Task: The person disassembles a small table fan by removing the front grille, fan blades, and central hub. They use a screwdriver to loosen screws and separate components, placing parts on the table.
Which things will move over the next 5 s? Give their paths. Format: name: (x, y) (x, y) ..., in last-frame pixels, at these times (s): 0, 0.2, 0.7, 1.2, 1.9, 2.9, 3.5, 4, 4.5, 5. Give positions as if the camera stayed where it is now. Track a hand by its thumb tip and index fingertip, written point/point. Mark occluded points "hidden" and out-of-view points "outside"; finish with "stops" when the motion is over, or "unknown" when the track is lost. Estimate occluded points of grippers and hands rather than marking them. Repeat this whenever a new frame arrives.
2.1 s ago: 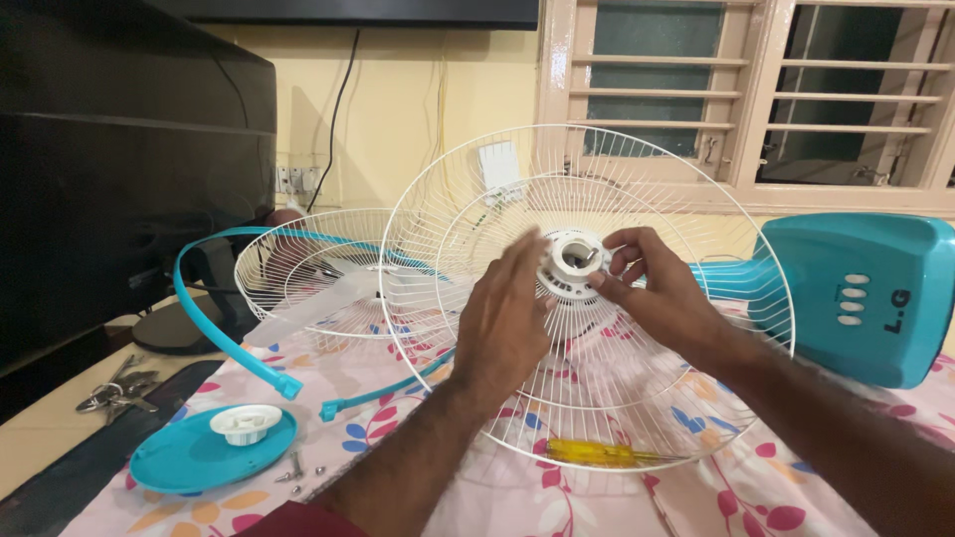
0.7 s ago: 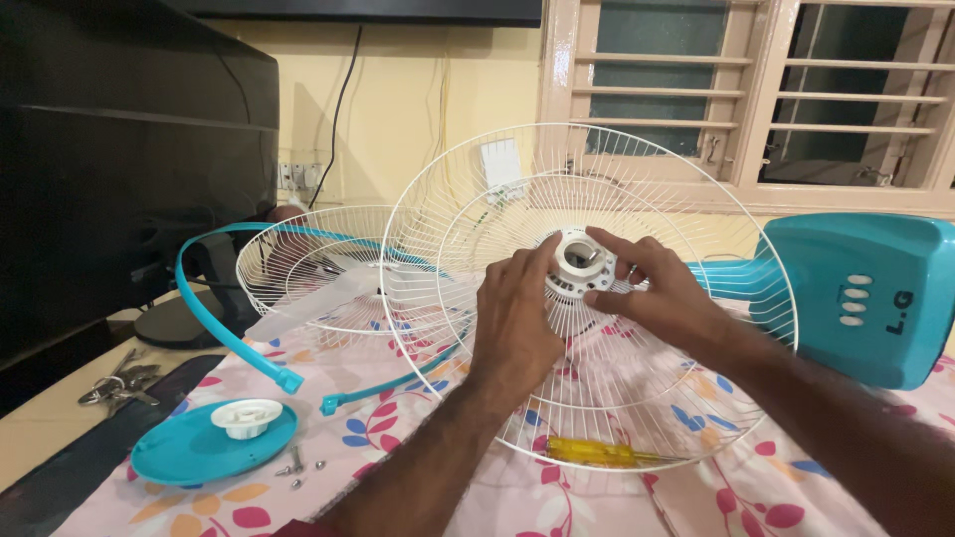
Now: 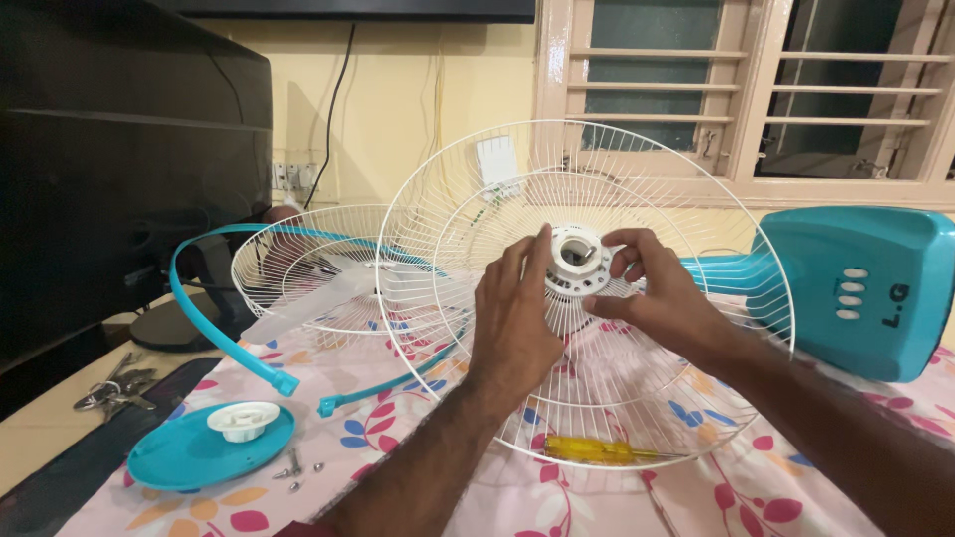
left hand: (552, 332)/(543, 227) (554, 337)/(543, 226) (557, 342)/(546, 225) (566, 350)/(542, 223) (554, 345)/(546, 227) (562, 350)/(537, 224) (559, 340)/(532, 218) (562, 347)/(537, 223) stops

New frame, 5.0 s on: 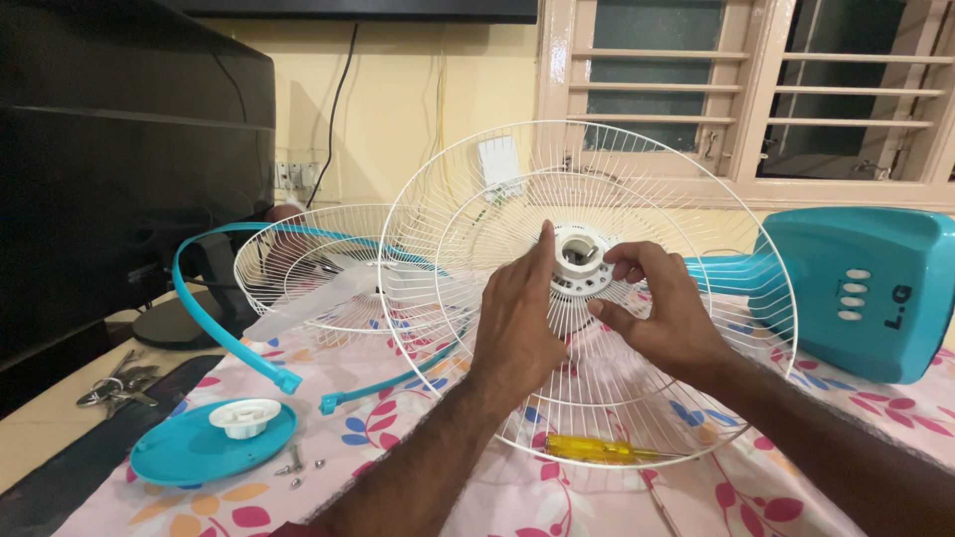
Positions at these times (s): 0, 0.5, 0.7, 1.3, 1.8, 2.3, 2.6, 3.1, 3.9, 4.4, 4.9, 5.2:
right hand: (592, 310)/(608, 254) (593, 312)/(608, 252) (595, 313)/(610, 241) (592, 311)/(612, 243) (593, 311)/(613, 244) (594, 312)/(608, 240) (595, 313)/(607, 245) (594, 313)/(605, 246) (593, 312)/(614, 247) (593, 314)/(603, 245) (594, 312)/(609, 235) (593, 312)/(608, 251)

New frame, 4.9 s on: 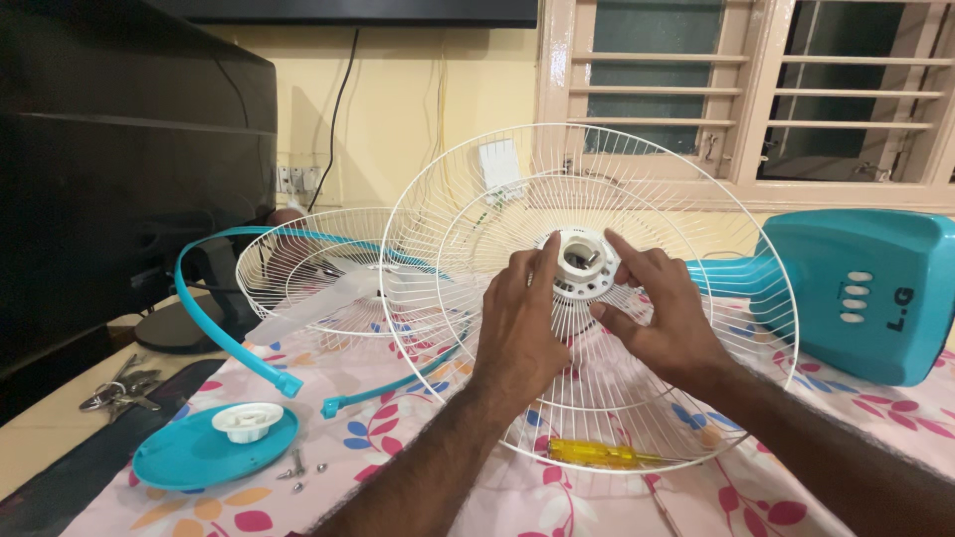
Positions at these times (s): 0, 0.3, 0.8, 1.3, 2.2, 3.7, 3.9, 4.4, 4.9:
left hand: (562, 356)/(549, 238) (562, 352)/(546, 231) (564, 353)/(545, 232) (565, 349)/(544, 229) (567, 356)/(542, 229) (572, 318)/(561, 240) (575, 302)/(568, 249) (573, 303)/(581, 280) (556, 303)/(585, 270)
right hand: (595, 316)/(609, 239) (594, 316)/(608, 256) (595, 317)/(611, 260) (595, 316)/(612, 254) (595, 318)/(611, 256) (590, 306)/(604, 250) (596, 301)/(601, 254) (602, 304)/(623, 230) (601, 306)/(624, 246)

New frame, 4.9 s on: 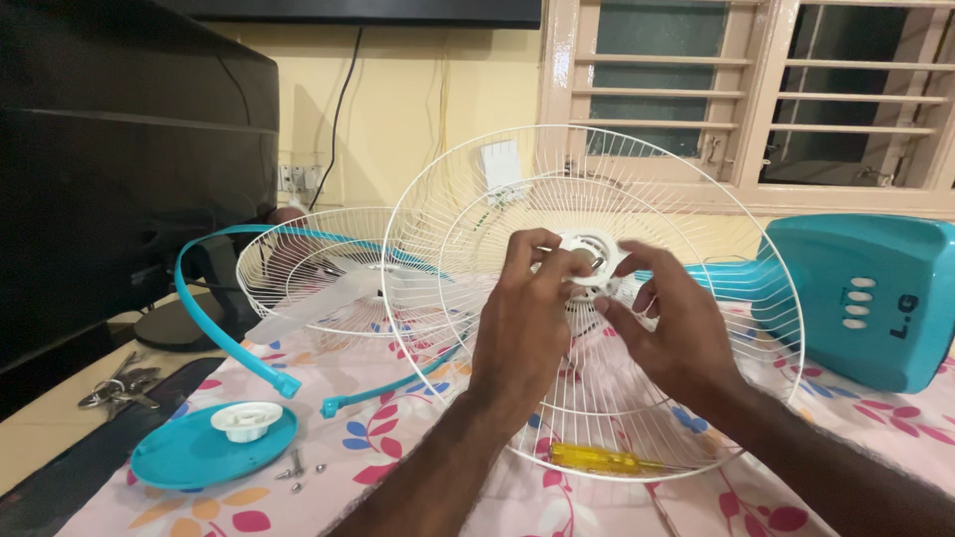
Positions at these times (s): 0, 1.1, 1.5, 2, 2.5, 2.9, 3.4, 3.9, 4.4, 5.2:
white plastic ring nut: (591, 258) (225, 405) (262, 408) (263, 421) stops
white wire rear fan grille: (591, 295) (584, 297) (583, 295) (586, 298) (590, 298) (595, 321) (597, 320) (609, 256) (501, 208) (383, 267)
left hand: (558, 305)/(587, 271) (214, 413)/(212, 394) (255, 419)/(254, 407) (519, 283)/(506, 250) (574, 323)/(552, 273) (418, 314)/(371, 310) (399, 300)/(406, 310) (390, 238)/(396, 246) (324, 286)/(333, 285) (324, 244)/(297, 284)
right hand: (603, 308)/(626, 248) (601, 312)/(603, 284) (601, 311)/(604, 282) (601, 310)/(609, 265) (598, 314)/(601, 261) (693, 324)/(714, 280) (721, 321)/(735, 290) (775, 320)/(849, 265) (804, 282)/(788, 277) (678, 406)/(676, 403)

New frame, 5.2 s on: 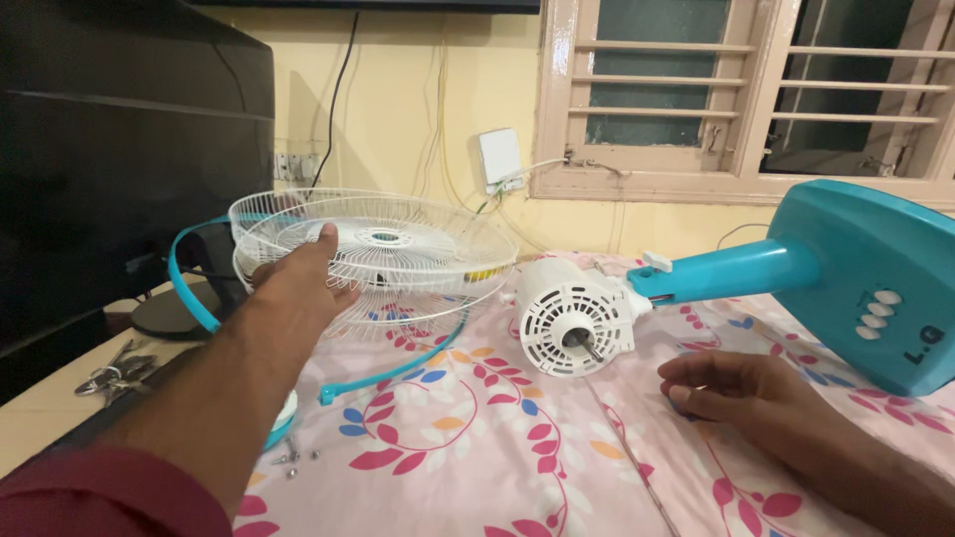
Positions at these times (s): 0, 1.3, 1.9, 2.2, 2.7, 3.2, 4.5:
yellow screwdriver: (482, 274) hidden (477, 212) (462, 257) (644, 341) (660, 346) (713, 300)
teal table fan body with white motor: (758, 268) (758, 268) (758, 268) (758, 268) (758, 268) (757, 265) (787, 260)
left hand: (320, 229)/(293, 270) (480, 276)/(470, 280) (459, 213)/(457, 210) (425, 252)/(434, 260) (634, 382)/(617, 373) (536, 359)/(537, 334) (533, 287)/(546, 314)
right hand: (674, 390)/(672, 388) (647, 411)/(640, 408) (650, 420)/(644, 411) (650, 405)/(643, 396) (662, 308)/(628, 332) (639, 288)/(619, 304) (668, 232)/(688, 274)

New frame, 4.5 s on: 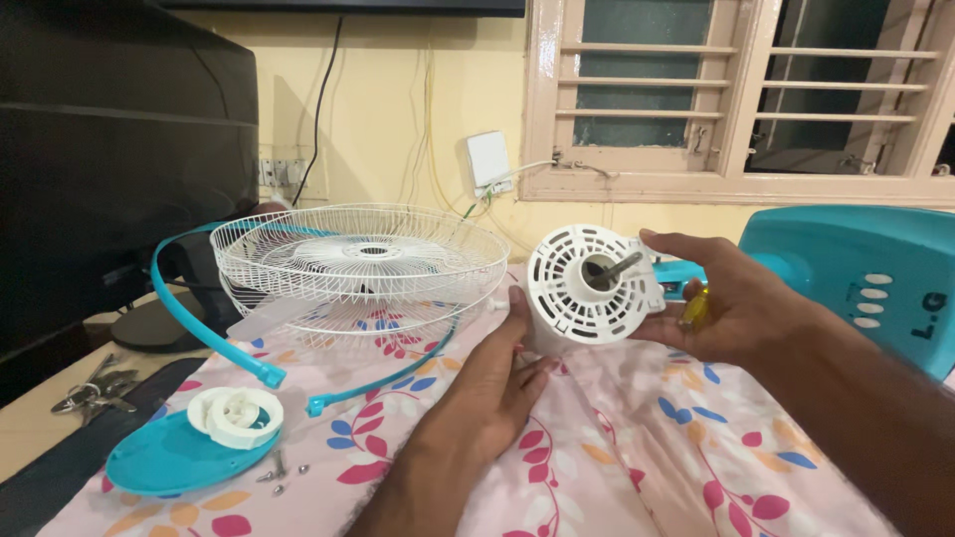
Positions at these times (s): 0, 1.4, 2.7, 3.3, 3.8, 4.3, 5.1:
yellow screwdriver: (697, 306) (660, 343) (675, 357) (675, 353) (686, 354) stops
teal table fan body with white motor: (768, 265) (725, 280) stops
left hand: (520, 296)/(533, 321) (578, 336)/(521, 266) (577, 338)/(517, 272) (587, 332)/(515, 270) (594, 326)/(526, 262) (598, 327)/(539, 269) (593, 327)/(527, 270)
right hand: (651, 238)/(673, 279) (663, 356)/(642, 354) (645, 356)/(646, 333) (648, 350)/(650, 329) (658, 346)/(661, 326) stops

